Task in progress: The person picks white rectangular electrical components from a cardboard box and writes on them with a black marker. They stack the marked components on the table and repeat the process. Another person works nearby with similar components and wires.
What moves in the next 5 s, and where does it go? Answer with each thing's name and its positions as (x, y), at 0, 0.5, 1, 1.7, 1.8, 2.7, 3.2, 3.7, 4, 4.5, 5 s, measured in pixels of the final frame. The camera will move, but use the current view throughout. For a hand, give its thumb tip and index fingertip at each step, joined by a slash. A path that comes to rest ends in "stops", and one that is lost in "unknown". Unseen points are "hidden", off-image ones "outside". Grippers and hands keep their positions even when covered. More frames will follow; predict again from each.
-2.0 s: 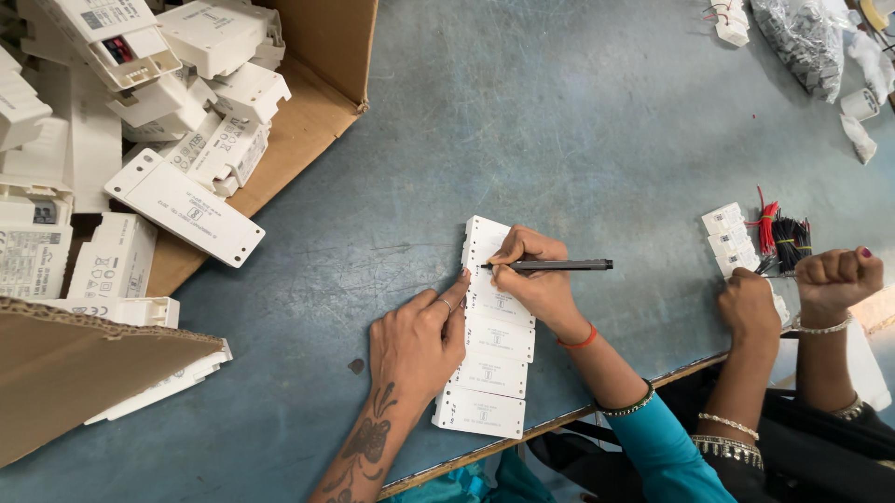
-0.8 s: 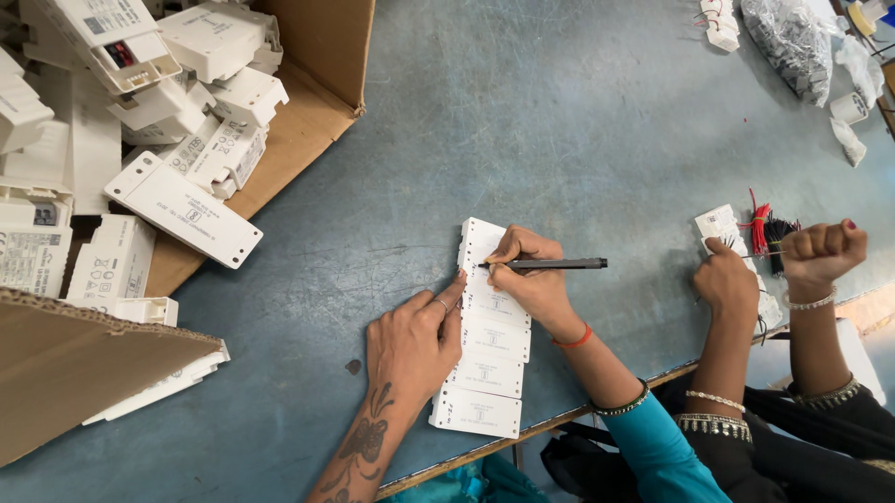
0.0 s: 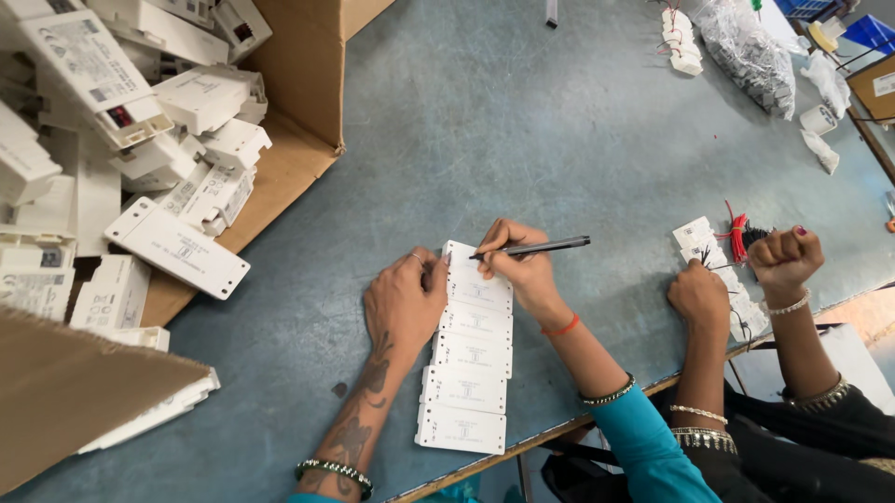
black marker: (533, 249) (519, 252) (517, 253) (519, 252) (519, 253) (519, 251) (518, 252) (529, 298) (495, 494) (564, 333) (525, 311)
left hand: (444, 261)/(432, 271) (448, 260)/(435, 275) (446, 260)/(435, 277) (446, 260)/(435, 276) (445, 260)/(435, 277) (445, 260)/(434, 275) (445, 262)/(434, 276) (440, 255)/(430, 269) (432, 258)/(430, 262) (395, 444)/(402, 433) (471, 489)/(443, 430)
right hand: (488, 252)/(487, 254) (475, 265)/(479, 264) (474, 265)/(478, 264) (474, 264)/(477, 263) (474, 264)/(478, 263) (475, 258)/(476, 259) (475, 255)/(476, 257) (494, 293)/(488, 286) (458, 450)/(445, 424) (548, 298)/(537, 278) (509, 291)/(501, 268)

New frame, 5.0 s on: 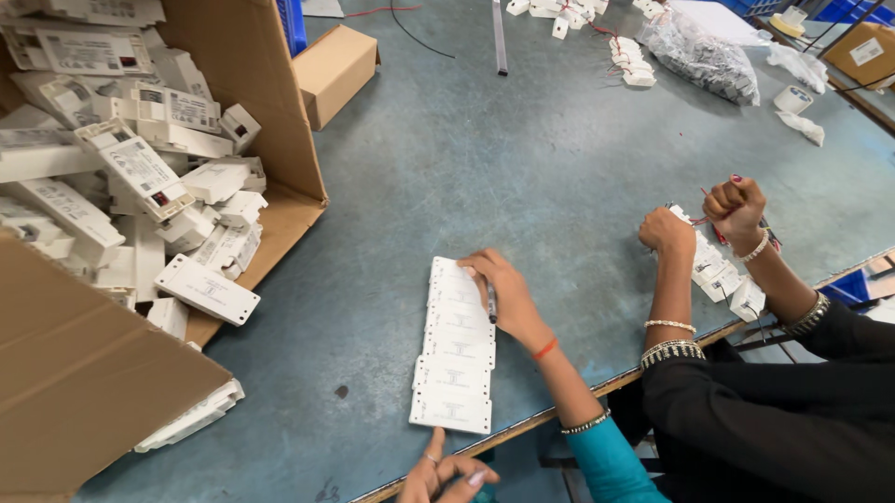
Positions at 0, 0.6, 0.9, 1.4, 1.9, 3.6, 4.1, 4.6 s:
black marker: (491, 296) (608, 327) (498, 368) (458, 342) (268, 309) (448, 327) (447, 331) (479, 356)
black marker cap: hidden hidden hidden (347, 476) (332, 463) hidden hidden hidden
row of white components: (457, 345) (578, 254) stops
white rectangular component: (208, 289) (208, 289) (208, 289) (208, 289) (245, 286) (409, 289) (407, 294) (410, 366)
left hand: (477, 469)/(453, 425) (508, 379)/(475, 325) (383, 420)/(360, 382) (374, 452)/(365, 424) (355, 441)/(355, 422) unknown
right hand: (474, 281)/(464, 263) (596, 285)/(588, 270) (485, 335)/(474, 317) (423, 309)/(411, 292) (242, 310)/(252, 287) (422, 315)/(435, 289) (418, 322)/(433, 295) (426, 340)/(430, 325)

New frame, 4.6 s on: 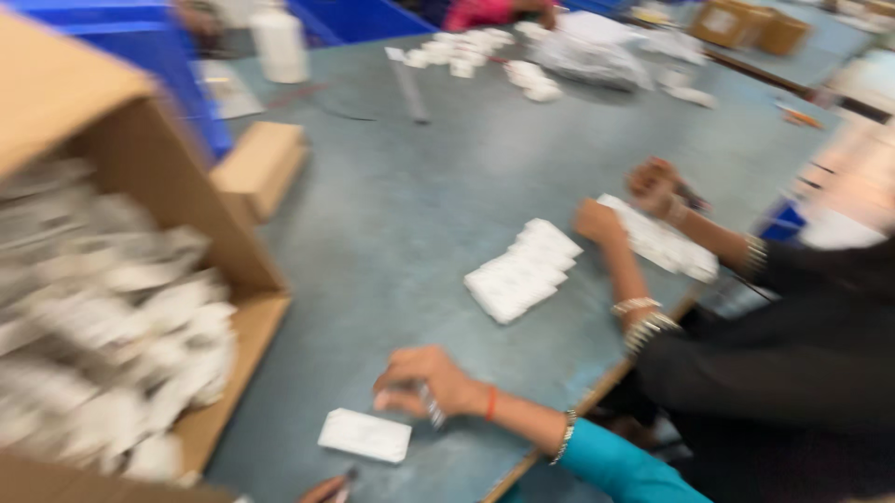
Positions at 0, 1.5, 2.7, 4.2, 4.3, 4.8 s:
black marker: (428, 401) (415, 378) (409, 412) (419, 416) (417, 417) (402, 422)
white rectangular component: (365, 435) (375, 386) (351, 425) (362, 412) (359, 408) (353, 406)
white rectangular component: hidden (341, 451) (363, 445) (378, 442) stops
right hand: (373, 403)/(374, 388) (400, 394)/(385, 360) (374, 410)/(366, 393) (389, 412)/(384, 394) (386, 411)/(380, 393) (369, 410)/(361, 394)

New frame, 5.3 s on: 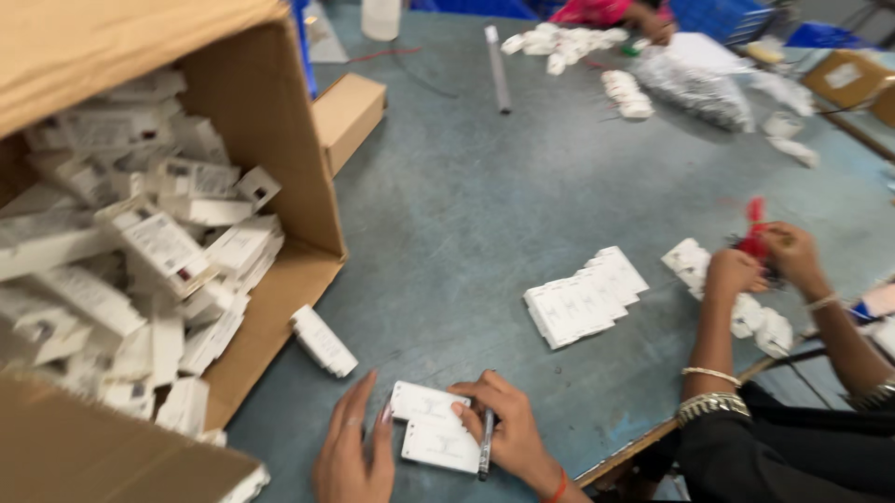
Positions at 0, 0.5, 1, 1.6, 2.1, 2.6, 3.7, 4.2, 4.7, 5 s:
black marker: (487, 433) (491, 433) (370, 367) (475, 380) (494, 384) (483, 387) (345, 288) (455, 371) (498, 281) (464, 329)
white rectangular component: (431, 405) (451, 414) (447, 420) (444, 417) (439, 418) (442, 428) stops
white rectangular component: (442, 446) (450, 451) (453, 456) (449, 453) (447, 453) (450, 461) stops
white rectangular component: (323, 341) (323, 341) (325, 345) (440, 367) (440, 364) (440, 390) (450, 391) stops
white rectangular component: hidden hidden hidden hidden hidden hidden (297, 271) (392, 388) (434, 352) (433, 359)
left hand: (389, 420)/(371, 383) (463, 468)/(422, 394) (455, 495)/(416, 406) (447, 492)/(417, 407) (451, 495)/(414, 405) outside/(409, 382) (398, 421)/(393, 409) (391, 416)/(356, 370) (402, 367)/(422, 336) (384, 377)/(415, 326)
right hand: (456, 408)/(454, 391) (462, 405)/(461, 392) (336, 385)/(348, 347) (445, 395)/(441, 361) (457, 389)/(454, 365) (449, 402)/(436, 378) (302, 303)/(299, 249) (417, 406)/(387, 372) (463, 280)/(464, 290) (440, 344)/(448, 332)

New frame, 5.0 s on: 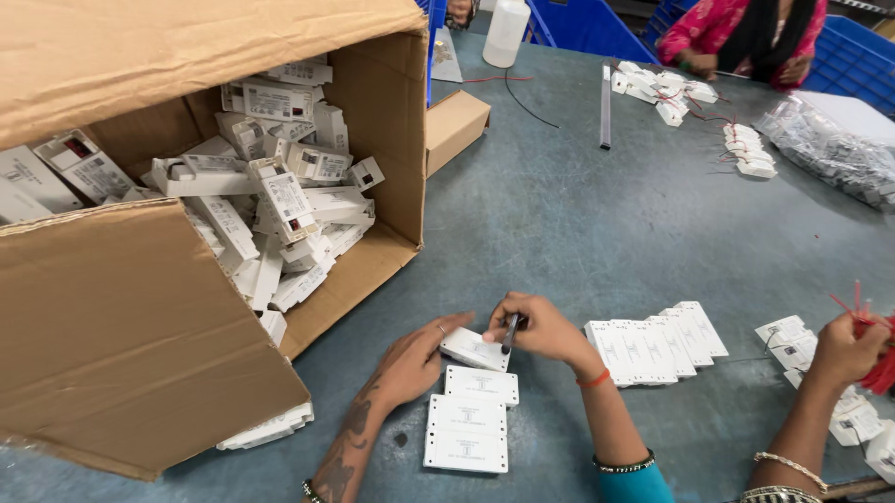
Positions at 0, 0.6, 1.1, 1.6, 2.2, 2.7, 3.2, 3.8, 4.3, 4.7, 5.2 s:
black marker: (510, 331) (504, 334) (496, 349) (512, 319) (521, 308) (542, 298) (519, 314) (533, 320) (500, 344) (501, 352) (560, 345)
black marker cap: hidden hidden hidden hidden hidden (434, 306) (426, 324) (416, 351) hidden hidden hidden
white rectangular component: (475, 349) (483, 356) (487, 359) (486, 357) (486, 357) (486, 357) (488, 350) (498, 359) (486, 359) stops
white rectangular component: (282, 200) (282, 200) (291, 201) (335, 198) (500, 336) (497, 331) (490, 324) (499, 332) (485, 332) stops
left hand: (430, 354)/(467, 316) (401, 319)/(409, 281) (314, 214)/(249, 203) (357, 230)/(326, 203) (475, 335)/(497, 312) (441, 303)/(450, 286) (468, 309)/(488, 292) (416, 348)/(437, 335) (419, 423)/(433, 402) (472, 494)/(454, 445) (430, 325)/(437, 319)
right hand: (485, 339)/(495, 331) (484, 343)/(488, 333) (478, 359)/(476, 348) (494, 318)/(492, 307) (505, 301)/(503, 293) (523, 284)/(510, 279) (503, 296)/(492, 291) (513, 307)/(505, 307) (497, 325)/(478, 312) (515, 344)/(478, 316) (549, 330)/(543, 312)

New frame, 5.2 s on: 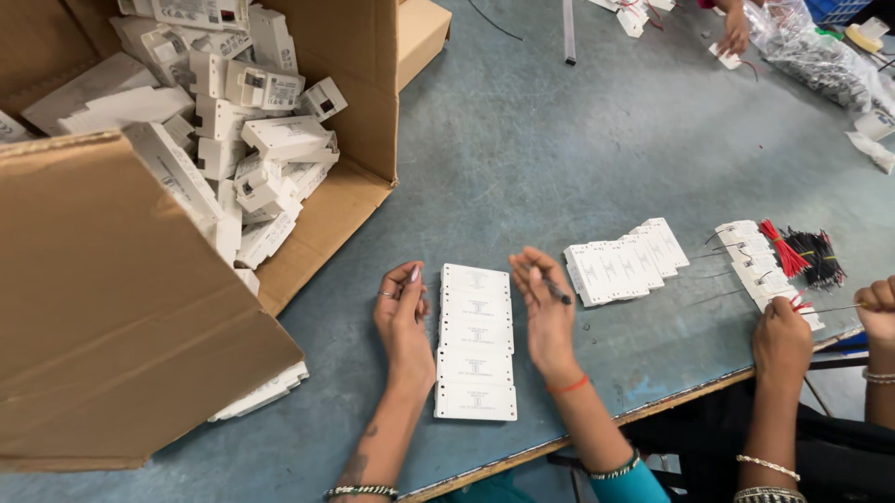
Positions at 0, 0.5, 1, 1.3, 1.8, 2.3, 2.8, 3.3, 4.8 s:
black marker: (548, 284) (546, 290) (553, 278) (571, 268) (491, 297) (545, 341) (508, 373) (494, 377) (494, 388)
black marker cap: hidden (427, 298) (423, 282) (393, 328) hidden hidden hidden hidden hidden
left hand: (412, 274)/(418, 266) (420, 266)/(437, 259) (411, 249)/(431, 244) (424, 319)/(427, 305) (460, 427)/(448, 362) (458, 432)/(441, 371) (418, 401)/(429, 381) (415, 395)/(424, 377) unknown
right hand: (537, 269)/(528, 251) (529, 278)/(532, 253) (541, 257)/(534, 237) (552, 250)/(541, 233) (501, 289)/(471, 273) (509, 319)/(477, 314) (499, 369)/(445, 379) (451, 384)/(446, 390) (458, 403)/(453, 403)

